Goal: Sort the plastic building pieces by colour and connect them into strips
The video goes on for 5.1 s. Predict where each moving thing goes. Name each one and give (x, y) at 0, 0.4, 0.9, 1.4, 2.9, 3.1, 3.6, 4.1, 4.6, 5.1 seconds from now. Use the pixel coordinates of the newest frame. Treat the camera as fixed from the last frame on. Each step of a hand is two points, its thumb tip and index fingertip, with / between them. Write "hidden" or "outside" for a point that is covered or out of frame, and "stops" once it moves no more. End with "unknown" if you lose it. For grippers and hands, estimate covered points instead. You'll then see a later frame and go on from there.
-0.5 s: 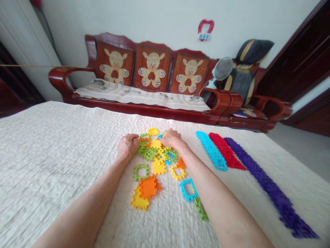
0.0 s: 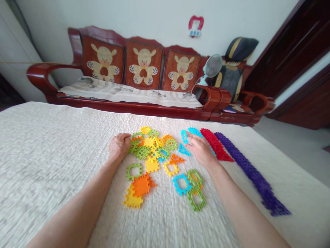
small blue square frame piece: (185, 136) (206, 168) (204, 170) (217, 163) (214, 159) stops
blue square frame piece: (162, 154) (162, 154) (162, 154) (162, 154) (162, 154) (162, 155) (160, 157) (195, 163) (211, 176) (208, 175)
right hand: (186, 138)/(181, 136) (207, 175)/(205, 173) (210, 179)/(200, 165) (214, 166)/(216, 155) (174, 165)/(170, 166) (164, 162)/(161, 163) (165, 159)/(161, 160) (198, 170)/(196, 169) (216, 184)/(208, 171) (205, 178)/(207, 172)

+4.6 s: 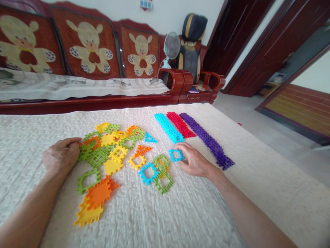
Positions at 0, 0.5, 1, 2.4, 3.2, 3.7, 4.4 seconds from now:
blue square frame piece: (176, 155) (175, 155) (174, 152) (180, 143) stops
blue square frame piece: (148, 173) (148, 173) (148, 173) (148, 173) (152, 169) (155, 159) (170, 160)
green square frame piece: (164, 183) (164, 183) (164, 183) (164, 183) (159, 190) (146, 211) (146, 211)
green round-hole square piece: (161, 163) (166, 157) (166, 153) (152, 162) stops
right hand: (182, 161)/(174, 151) (172, 158)/(175, 152) (174, 157)/(173, 144) (162, 165)/(160, 160) (155, 183)/(149, 178) (158, 171)/(156, 167) (180, 164)/(177, 156)

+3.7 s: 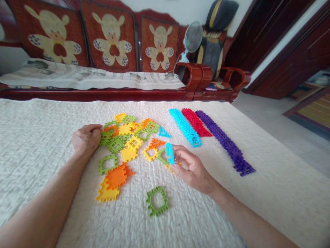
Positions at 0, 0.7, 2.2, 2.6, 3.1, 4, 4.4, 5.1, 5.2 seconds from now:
blue square frame piece: (170, 154) (183, 157) (192, 168) (199, 144) (199, 143) (197, 146) stops
blue triangle piece: (163, 132) (163, 132) (163, 132) (163, 132) (163, 132) (166, 132) (189, 161) stops
right hand: (172, 165)/(170, 161) (193, 162)/(191, 154) (200, 175)/(186, 166) (197, 148)/(199, 138) (194, 144)/(199, 141) (172, 137)/(166, 132) (197, 160)/(188, 155) (185, 169)/(185, 159) (187, 168)/(186, 157)

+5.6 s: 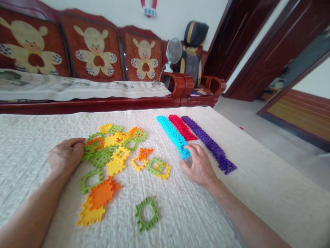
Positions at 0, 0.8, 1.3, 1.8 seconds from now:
green round-hole square piece: (156, 166) (151, 167) (139, 161) (138, 160)
yellow square frame piece: (164, 171) (156, 174) (139, 165) (136, 163)
yellow square frame piece: (139, 163) (139, 163) (125, 156) (124, 157)
orange triangle piece: (145, 154) (145, 154) (131, 145) (130, 146)
right hand: (184, 159)/(183, 147) (148, 175)/(142, 158) (142, 197)/(138, 165) (140, 212)/(135, 180)

